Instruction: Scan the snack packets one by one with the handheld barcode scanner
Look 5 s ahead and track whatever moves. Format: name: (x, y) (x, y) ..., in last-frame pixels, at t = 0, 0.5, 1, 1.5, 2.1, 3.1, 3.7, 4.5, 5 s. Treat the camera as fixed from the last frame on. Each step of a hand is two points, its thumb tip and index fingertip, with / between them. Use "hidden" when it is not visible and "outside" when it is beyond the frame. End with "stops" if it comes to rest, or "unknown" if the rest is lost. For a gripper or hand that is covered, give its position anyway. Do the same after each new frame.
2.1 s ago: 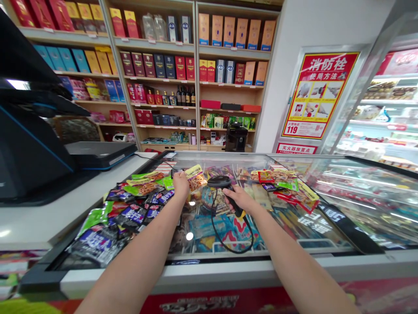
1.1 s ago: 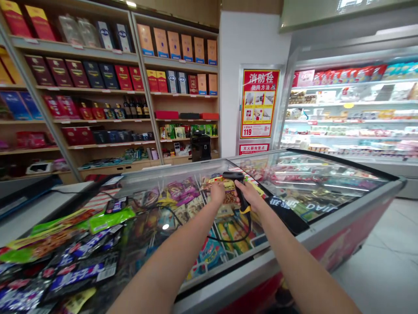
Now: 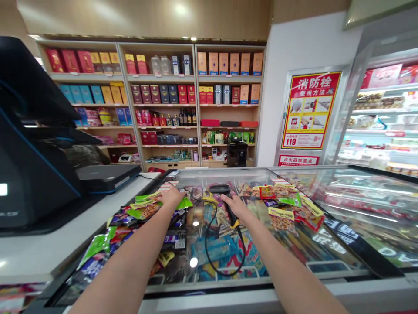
black and yellow barcode scanner: (225, 196) (230, 197) (230, 199) (230, 199) (280, 193) (244, 196) (232, 195) (228, 201) (237, 196)
black and purple snack packet: (183, 191) (189, 189) (204, 191) (205, 192) (265, 195) (283, 213) stops
black and purple snack packet: (173, 239) (173, 239) (173, 239) (173, 239) (173, 239) (179, 246) (197, 196) (203, 194) (216, 194)
left hand: (185, 192)/(172, 189) (185, 187)/(185, 186) (196, 189)/(197, 189) (197, 190)/(198, 189) (250, 190)/(251, 190) (178, 240)/(181, 229) (194, 192)/(192, 192) (195, 191)/(196, 192) (208, 190)/(208, 193)
right hand: (219, 195)/(223, 201) (225, 196)/(228, 202) (223, 200)/(226, 203) (224, 199)/(228, 203) (276, 189)/(279, 198) (238, 192)/(243, 201) (227, 192)/(231, 200) (223, 201)/(228, 206) (233, 194)/(238, 202)

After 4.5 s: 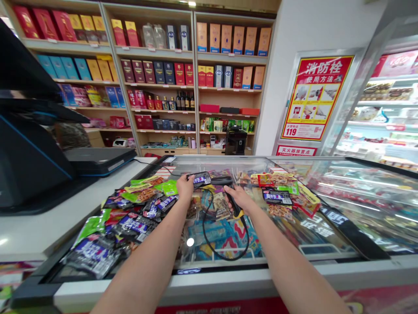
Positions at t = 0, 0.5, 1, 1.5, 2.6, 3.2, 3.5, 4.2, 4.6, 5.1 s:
black and yellow barcode scanner: (226, 188) (235, 183) (277, 181) (264, 183) (227, 187) (221, 192) (220, 193) (248, 179) (282, 182) (266, 182)
black and purple snack packet: (201, 180) (215, 180) (265, 184) (267, 189) (272, 199) stops
bright green snack packet: (167, 187) (167, 187) (167, 187) (167, 187) (179, 183) (202, 180) (201, 181) (239, 179) (275, 183) (269, 191)
left hand: (192, 176)/(193, 178) (205, 176)/(205, 179) (251, 182)/(252, 181) (224, 181)/(223, 178) (177, 174)/(176, 175) (192, 178)/(193, 178) (192, 178)/(193, 179) (224, 173)/(224, 175) (254, 176)/(254, 176) (232, 176)/(229, 175)
right hand: (221, 187)/(225, 192) (232, 180)/(236, 188) (272, 178)/(275, 186) (259, 180)/(263, 188) (223, 185)/(227, 191) (217, 193)/(221, 196) (216, 194)/(221, 199) (244, 176)/(246, 184) (276, 178)/(279, 186) (262, 179)/(264, 185)

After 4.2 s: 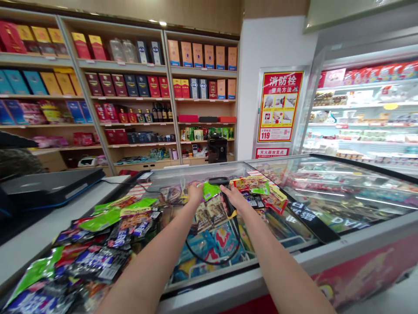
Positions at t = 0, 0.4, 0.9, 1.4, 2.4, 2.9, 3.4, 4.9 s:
black and yellow barcode scanner: (223, 188) (254, 186) (240, 188) (192, 198) (192, 200) (189, 203) (190, 204) (244, 188)
bright green snack packet: (210, 190) (244, 189) (240, 199) stops
yellow peanut packet: hidden hidden hidden (130, 197) (165, 193) (160, 195) (161, 196) (230, 190)
left hand: (202, 184)/(203, 186) (232, 183)/(233, 183) (211, 186)/(209, 185) (152, 206)/(141, 203) (160, 194)/(160, 194) (156, 197)/(156, 197) (156, 198)/(156, 198) (219, 186)/(216, 184)
right hand: (218, 186)/(222, 193) (249, 184)/(252, 190) (236, 186)/(239, 192) (186, 196)/(191, 202) (187, 199)/(192, 206) (184, 204)/(190, 210) (186, 204)/(189, 210) (240, 185)/(243, 192)

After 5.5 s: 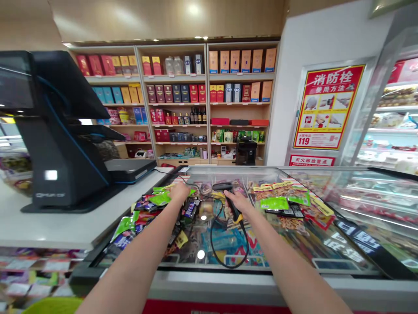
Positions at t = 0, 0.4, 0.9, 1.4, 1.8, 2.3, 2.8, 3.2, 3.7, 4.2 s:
black and yellow barcode scanner: (227, 193) (225, 200) (227, 198) (226, 197) (224, 200) (224, 200) (258, 190) (294, 191) (277, 193) (228, 194)
bright green snack packet: (189, 192) (187, 192) (201, 194) (209, 183) (211, 185) (211, 186) (245, 182) (280, 185) (276, 192) (276, 192)
left hand: (191, 188)/(186, 188) (188, 199)/(181, 192) (196, 195)/(192, 192) (200, 181)/(200, 183) (201, 184)/(200, 185) (201, 184)/(200, 185) (233, 178)/(233, 179) (264, 181)/(262, 181) (245, 186)/(243, 183) unknown
right hand: (222, 191)/(227, 197) (222, 199)/(226, 206) (224, 198)/(227, 204) (222, 195)/(226, 200) (220, 200)/(225, 205) (221, 200)/(224, 206) (253, 189)/(258, 196) (288, 188)/(292, 195) (273, 190)/(276, 197) (224, 192)/(227, 199)

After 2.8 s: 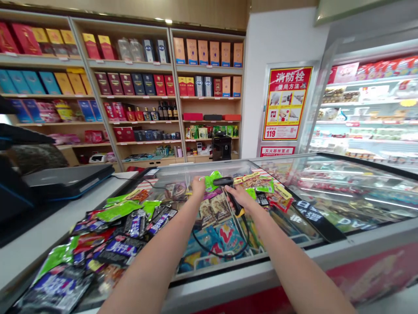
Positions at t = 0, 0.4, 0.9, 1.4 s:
black and yellow barcode scanner: (227, 188) (260, 183) (245, 188) (197, 196)
bright green snack packet: (212, 181) (247, 180) (241, 188) (241, 188)
left hand: (204, 177)/(205, 178) (235, 176)/(234, 176) (218, 184)/(215, 181) unknown
right hand: (223, 186)/(227, 193) (255, 181)/(259, 187) (241, 185)/(245, 191) (192, 195)/(197, 201)

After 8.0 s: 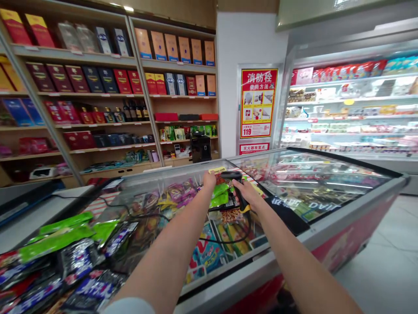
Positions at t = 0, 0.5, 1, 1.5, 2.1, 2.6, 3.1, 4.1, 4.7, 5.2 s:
black and yellow barcode scanner: (235, 181) (226, 185) (166, 204) (168, 209) (165, 210) (162, 214) (169, 205) (227, 187) (166, 206) (163, 210)
yellow peanut packet: (218, 174) (220, 179) (222, 185) stops
black and purple snack packet: (120, 238) (120, 238) (119, 243) (142, 227) (127, 209) (128, 211) (140, 206) (207, 188) stops
black and purple snack packet: (80, 259) (80, 259) (80, 259) (80, 259) (80, 259) (80, 259) (80, 259) (80, 259) (99, 254) (124, 216)
left hand: (215, 173)/(213, 173) (200, 183)/(195, 182) (131, 235)/(126, 223) (149, 232)/(145, 217) (126, 210)/(124, 207) (125, 210)/(124, 208) (137, 205)/(136, 203) (201, 188)/(192, 184) (95, 260)/(80, 255) (114, 207)/(114, 208)
right hand: (231, 181)/(235, 186) (221, 183)/(225, 190) (158, 203)/(165, 208) (162, 208)/(168, 214) (157, 211)/(166, 215) (155, 216)/(164, 220) (164, 206)/(169, 211) (223, 186)/(226, 190) (160, 207)/(167, 211) (156, 209)/(164, 214)

